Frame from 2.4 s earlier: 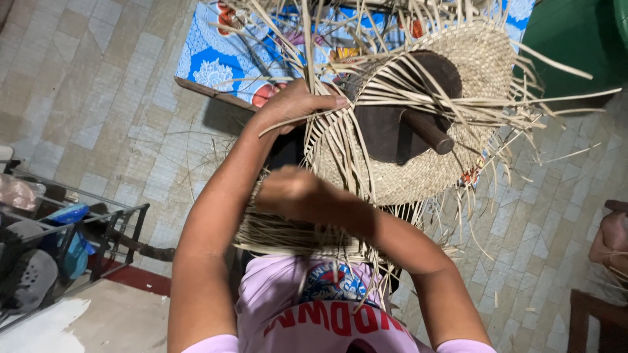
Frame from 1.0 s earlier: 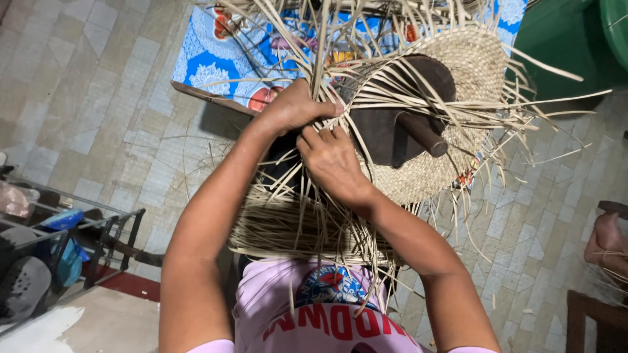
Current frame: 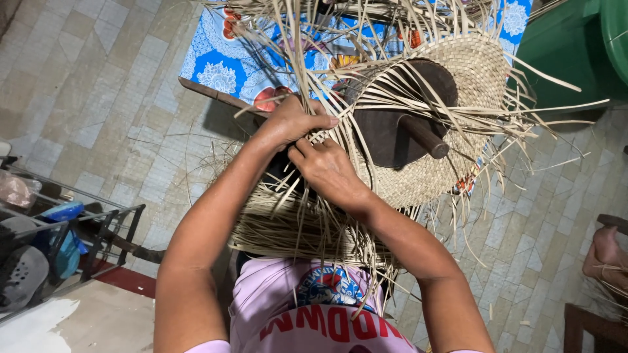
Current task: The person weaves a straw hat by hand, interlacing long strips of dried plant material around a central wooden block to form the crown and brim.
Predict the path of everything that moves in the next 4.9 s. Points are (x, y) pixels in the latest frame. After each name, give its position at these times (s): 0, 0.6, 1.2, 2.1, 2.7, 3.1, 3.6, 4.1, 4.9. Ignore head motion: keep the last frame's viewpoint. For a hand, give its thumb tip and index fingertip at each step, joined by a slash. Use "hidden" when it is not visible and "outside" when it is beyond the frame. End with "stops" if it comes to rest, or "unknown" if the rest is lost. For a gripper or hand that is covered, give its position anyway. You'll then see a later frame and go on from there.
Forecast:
partly woven straw hat: (412, 113) (414, 112) (411, 111) (401, 121) (402, 121) (404, 121) (402, 122) (403, 122) (408, 125)
left hand: (336, 122)/(327, 123) (346, 110)/(346, 106) (302, 139)/(298, 139) (304, 158)/(301, 144) (302, 168)/(306, 163) (303, 165)/(304, 161) (301, 166)/(302, 163) (304, 166)/(303, 161) (304, 168)/(306, 166)
right hand: (302, 157)/(295, 152) (302, 159)/(295, 154) (302, 162)/(296, 160) (316, 138)/(322, 133) (312, 142)/(322, 142) (311, 150)/(318, 148) (307, 150)/(313, 147) (305, 148)/(312, 147) (323, 102)/(319, 98)

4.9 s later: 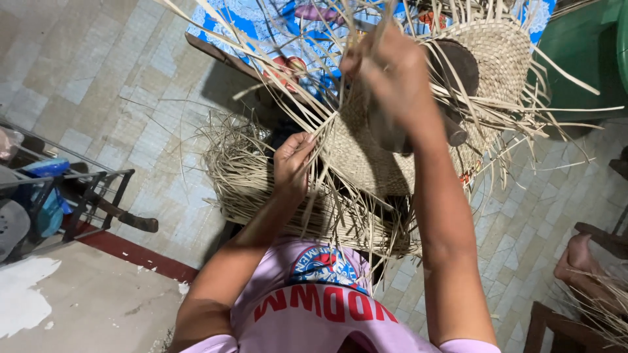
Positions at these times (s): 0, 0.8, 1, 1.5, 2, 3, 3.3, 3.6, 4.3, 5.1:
partly woven straw hat: (432, 106) (429, 103) (431, 101) (433, 96) (438, 95) (435, 95) (438, 92) (437, 93) (434, 98) (442, 97)
left hand: (314, 142)/(316, 140) (314, 143)/(315, 136) (313, 142)/(312, 138) (316, 136)/(317, 132) (319, 148)/(314, 140) (310, 140)/(308, 134) (311, 137)/(311, 129) (315, 138)/(313, 129) (305, 134)/(306, 130) (318, 138)/(316, 127)
right hand: (350, 70)/(347, 64) (336, 109)/(339, 90) (338, 118)/(339, 98) (327, 134)/(322, 132) (313, 142)/(318, 139) (322, 119)/(319, 121) (329, 134)/(333, 142) (326, 135)/(333, 140) (332, 135)/(341, 139) (327, 136)/(335, 133)

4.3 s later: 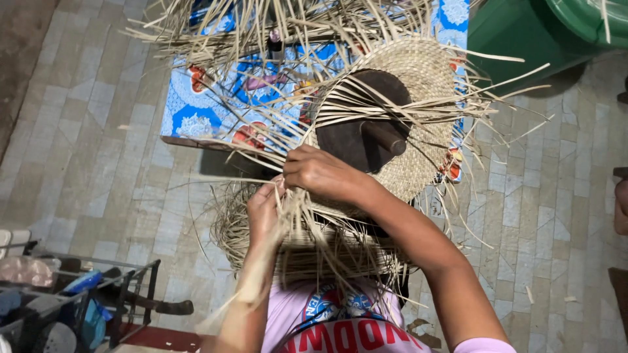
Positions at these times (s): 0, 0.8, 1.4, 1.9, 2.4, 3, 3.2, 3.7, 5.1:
left hand: (281, 186)/(281, 181) (285, 188)/(280, 179) (283, 181)/(287, 176) (281, 180)/(282, 177) (276, 192)/(279, 189) (280, 175)/(281, 170) (284, 169)/(288, 168) (290, 176)/(287, 174) (291, 164)/(289, 162)
right hand: (288, 184)/(297, 186) (280, 188)/(289, 182) (272, 169)/(282, 174) (287, 179)/(296, 178) (275, 156)/(282, 160) (293, 169)/(294, 169) (292, 173)/(303, 174) (284, 152)/(290, 154) (290, 176)/(287, 169)

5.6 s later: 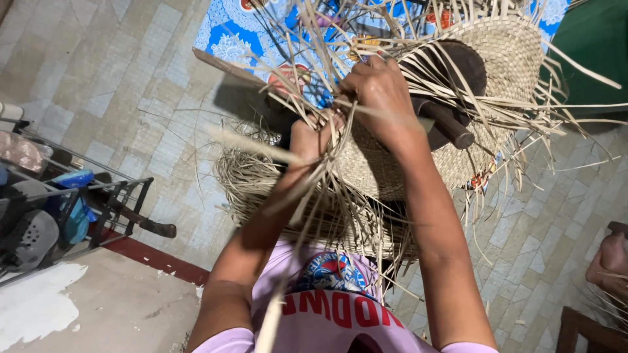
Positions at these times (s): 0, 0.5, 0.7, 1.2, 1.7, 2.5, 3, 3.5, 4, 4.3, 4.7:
left hand: (340, 116)/(338, 131) (336, 119)/(335, 128) (337, 116)/(338, 118) (346, 110)/(343, 106) (344, 110)/(340, 124) (348, 105)/(345, 107) (343, 105)/(340, 102) (346, 109)/(346, 110) (359, 95)/(346, 82) (359, 93)/(357, 72) (360, 93)/(357, 78)
right hand: (338, 102)/(343, 97) (351, 113)/(356, 120) (339, 93)/(350, 97) (351, 115)/(357, 109) (348, 89)/(349, 79) (369, 117)/(357, 112) (357, 85)/(367, 84) (367, 108)/(374, 115) (361, 82)/(366, 75) (363, 78)/(369, 69) (359, 73)/(368, 65)

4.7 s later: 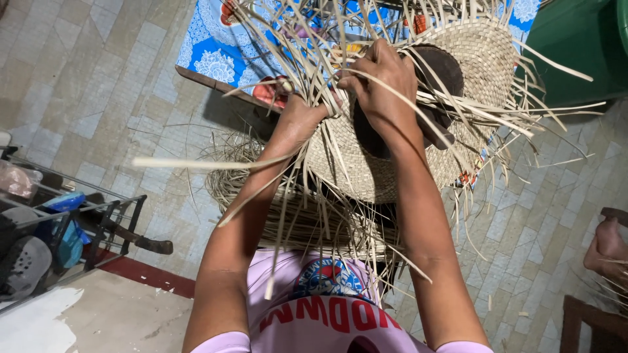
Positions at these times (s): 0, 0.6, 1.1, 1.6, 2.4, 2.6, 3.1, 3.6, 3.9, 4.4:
left hand: (341, 103)/(337, 88) (345, 104)/(338, 89) (342, 102)/(337, 96) (334, 109)/(326, 107) (330, 109)/(324, 108) (336, 103)/(326, 108) (341, 102)/(333, 102) (365, 90)/(335, 93) (336, 100)/(331, 104) (353, 93)/(341, 94)
right hand: (338, 83)/(347, 75) (346, 96)/(349, 93) (340, 98)/(345, 93) (347, 109)/(351, 111) (340, 73)/(359, 72) (345, 84)/(351, 77) (371, 172)/(367, 180) (379, 98)/(378, 101) (348, 62)/(358, 65) (493, 26)/(499, 51)

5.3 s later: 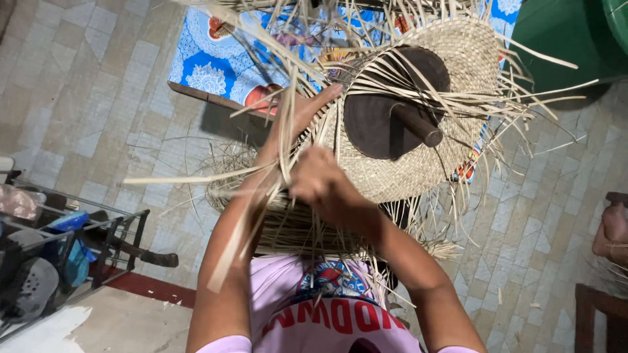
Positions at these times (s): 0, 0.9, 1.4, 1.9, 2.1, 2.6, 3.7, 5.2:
partly woven straw hat: (402, 102) (408, 100) (407, 99) (403, 99) (403, 97) (397, 92) (413, 99) (409, 116)
left hand: (330, 95)/(314, 108) (310, 128)/(307, 127) (324, 142)/(316, 139) (323, 100)/(319, 94) (347, 81)/(338, 79) (338, 79)/(310, 89) (346, 105)/(314, 107) (304, 122)/(303, 125)
right hand: (286, 195)/(297, 187) (308, 205)/(303, 188) (305, 208)/(307, 143) (319, 189)/(323, 146) (320, 190)/(323, 147) (336, 180)/(346, 127) (364, 153)/(363, 148) (310, 208)/(321, 158)

